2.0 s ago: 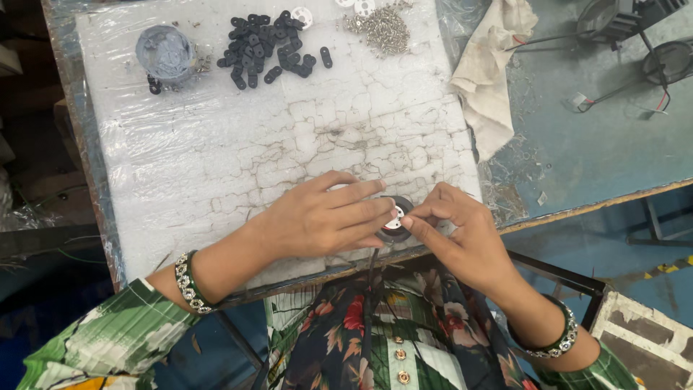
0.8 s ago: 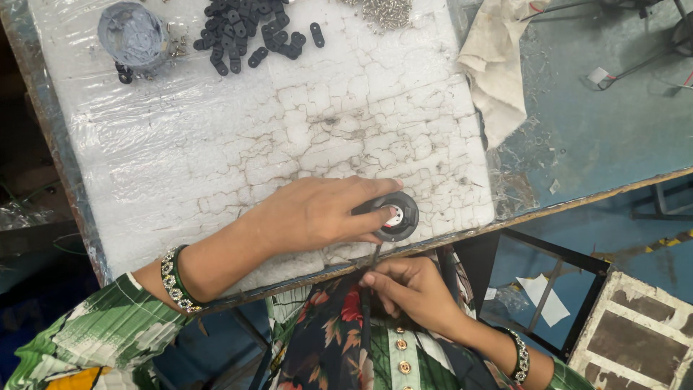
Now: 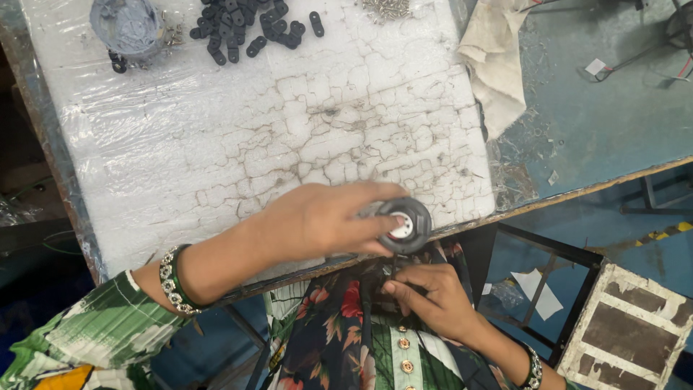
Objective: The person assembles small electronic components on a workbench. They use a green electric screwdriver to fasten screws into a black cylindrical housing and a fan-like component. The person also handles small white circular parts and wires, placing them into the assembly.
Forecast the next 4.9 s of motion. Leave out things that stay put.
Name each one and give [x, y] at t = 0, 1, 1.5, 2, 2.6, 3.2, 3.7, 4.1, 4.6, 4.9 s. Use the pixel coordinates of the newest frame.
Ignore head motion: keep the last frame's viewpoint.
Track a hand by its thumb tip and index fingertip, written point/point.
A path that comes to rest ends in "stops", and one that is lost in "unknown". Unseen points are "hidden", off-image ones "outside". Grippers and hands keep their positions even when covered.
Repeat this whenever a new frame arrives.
left hand: [384, 257]/[395, 221] [383, 239]/[383, 229] [381, 236]/[377, 243] [375, 240]/[382, 238] [378, 252]/[385, 243] [377, 239]/[384, 234] [386, 250]/[389, 231] [380, 247]/[389, 235] [373, 250]/[385, 242] [376, 250]/[382, 244]
right hand: [390, 285]/[398, 296] [407, 277]/[439, 235] [403, 256]/[427, 205] [398, 249]/[421, 205] [402, 248]/[423, 205] [405, 249]/[420, 207] [404, 245]/[420, 206] [407, 253]/[424, 209] [427, 60]/[424, 42] [381, 19]/[383, 10]

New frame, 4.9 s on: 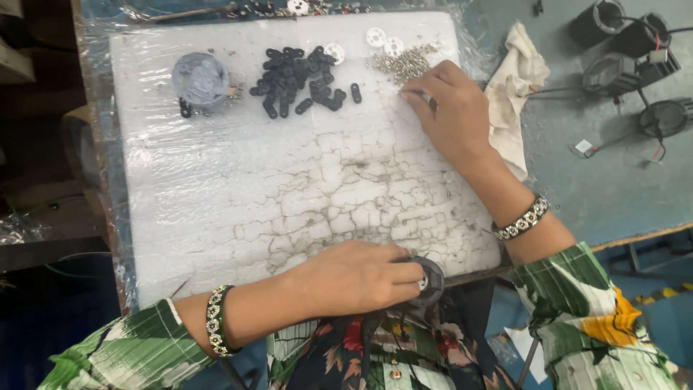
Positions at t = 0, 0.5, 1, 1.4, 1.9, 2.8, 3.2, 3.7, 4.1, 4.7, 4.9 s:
black cylindrical housing with white LED disc and cable: [426, 281] [424, 286] [424, 282] [423, 278] [422, 278] [422, 278] [423, 279] [426, 282] [428, 286] [421, 260] [419, 257]
green electric screwdriver: hidden hidden hidden hidden hidden hidden hidden hidden hidden [584, 66] [603, 221]
left hand: [392, 295]/[398, 289] [392, 298]/[398, 293] [396, 295]/[402, 292] [396, 292]/[400, 288] [394, 292]/[399, 288] [394, 290]/[402, 286] [393, 291]/[404, 285] [399, 292]/[405, 288] [400, 295]/[415, 288] [394, 276]/[403, 274] [392, 275]/[398, 272]
right hand: [406, 95]/[408, 89] [407, 24]/[411, 12] outside outside outside outside outside outside outside [606, 204]/[598, 215] [644, 293]/[642, 304]

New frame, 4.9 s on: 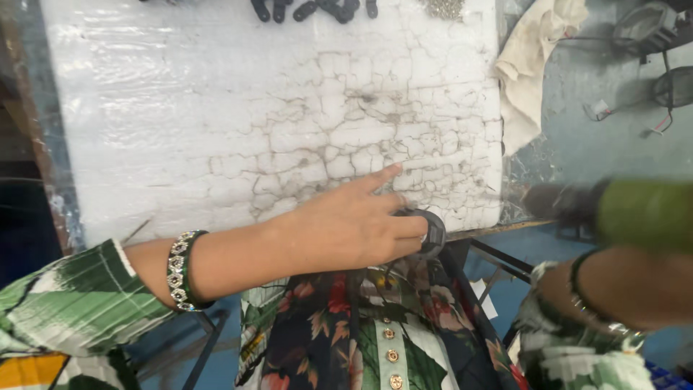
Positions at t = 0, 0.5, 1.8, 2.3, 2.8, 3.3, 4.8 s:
green electric screwdriver: [633, 212] [546, 299] [603, 266] [649, 99] outside outside [656, 85]
left hand: [393, 247]/[399, 243] [396, 245]/[405, 242] [403, 241]/[406, 238] [398, 266]/[417, 241] [435, 188]/[447, 158] [437, 50]/[447, 54] [444, 104]/[456, 91]
right hand: [663, 292]/[655, 302] [614, 369]/[638, 367] [687, 335]/[672, 311] outside outside outside outside

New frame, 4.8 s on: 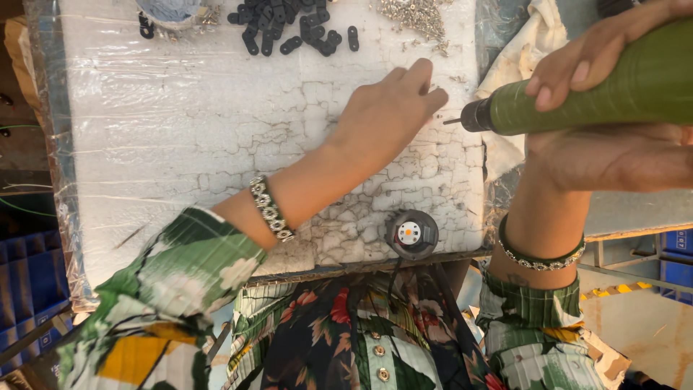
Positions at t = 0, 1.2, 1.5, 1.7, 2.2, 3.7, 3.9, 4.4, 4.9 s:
black cylindrical housing with white LED disc and cable: [412, 234] [412, 234] [412, 234] [412, 234] [412, 234] [412, 234] [412, 234] [412, 234] [411, 218]
green electric screwdriver: [590, 91] [577, 80] [576, 85] [577, 89] [564, 127] [571, 127] [570, 128] [568, 161] [560, 262]
small silver screw: hidden hidden hidden hidden [419, 144] [423, 141] [423, 141] [421, 162] [436, 230]
left hand: [422, 115]/[431, 103] [380, 143]/[382, 123] [379, 145]/[380, 125] [386, 142]/[389, 117] [416, 149]/[418, 138] [417, 142]/[418, 146] [416, 144]/[420, 147] [422, 177]/[429, 140] [386, 253]/[429, 207]
right hand: outside/[644, 26] outside/[607, 28] outside/[623, 22] outside/[622, 51] outside/[636, 114] [692, 146]/[670, 115] outside/[667, 114] outside/[662, 167] [614, 308]/[649, 310]

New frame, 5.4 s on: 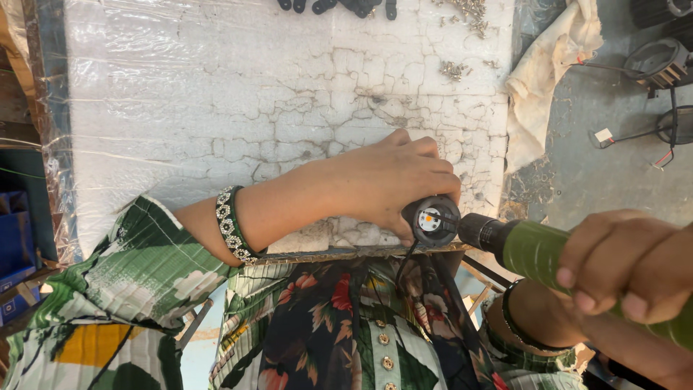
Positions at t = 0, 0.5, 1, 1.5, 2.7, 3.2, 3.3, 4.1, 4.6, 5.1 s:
green electric screwdriver: [568, 263] [572, 249] [575, 254] [574, 252] [575, 244] [574, 247] [575, 249] [602, 248] stops
small silver screw: [426, 211] [430, 214] [427, 216] [428, 214] [429, 213] [428, 214] [429, 214] [449, 211] stops
left hand: [401, 249]/[447, 206] [403, 246]/[448, 208] [403, 247]/[447, 208] [403, 247]/[445, 209] [403, 246]/[446, 207] [403, 247]/[445, 207] [403, 248]/[446, 207] [436, 223]/[434, 209] [442, 220]/[442, 209] [418, 251]/[460, 193]
right hand: [641, 318]/[643, 311] [665, 335]/[638, 276] outside/[636, 276] outside/[642, 263] outside/[639, 252] outside/[638, 256] outside/[641, 262] [638, 298]/outside [661, 290]/[686, 293] [692, 318]/outside

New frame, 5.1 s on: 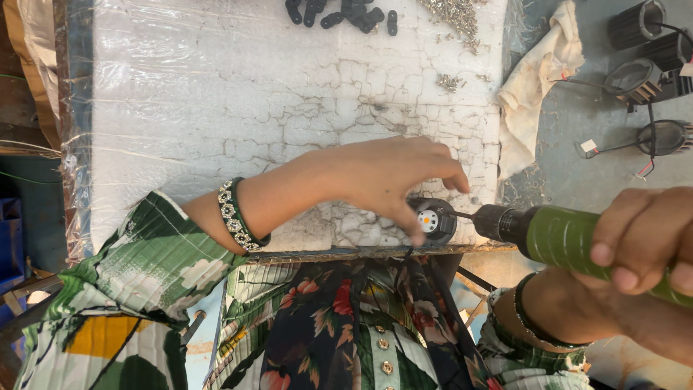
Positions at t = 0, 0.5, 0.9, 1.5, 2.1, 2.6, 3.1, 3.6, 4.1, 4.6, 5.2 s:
green electric screwdriver: [590, 244] [567, 247] [561, 243] [576, 241] [581, 270] [574, 264] [557, 277] [570, 270] [648, 215] outside [666, 13]
small silver screw: [445, 211] [426, 210] [424, 210] hidden hidden hidden hidden hidden hidden hidden hidden
left hand: [417, 247]/[458, 192] [399, 241]/[439, 201] [399, 241]/[437, 204] [399, 232]/[428, 207] [403, 239]/[431, 201] [401, 237]/[432, 196] [394, 239]/[432, 194] [395, 240]/[434, 193] [400, 242]/[431, 200] [398, 241]/[434, 200] [409, 242]/[445, 203]
right hand: [676, 304]/[683, 280] [665, 327]/[637, 280] [676, 330]/[622, 257] outside/[597, 202] outside/[684, 251] outside/[673, 247] [613, 342]/[638, 269] [627, 294]/[614, 259] outside outside outside

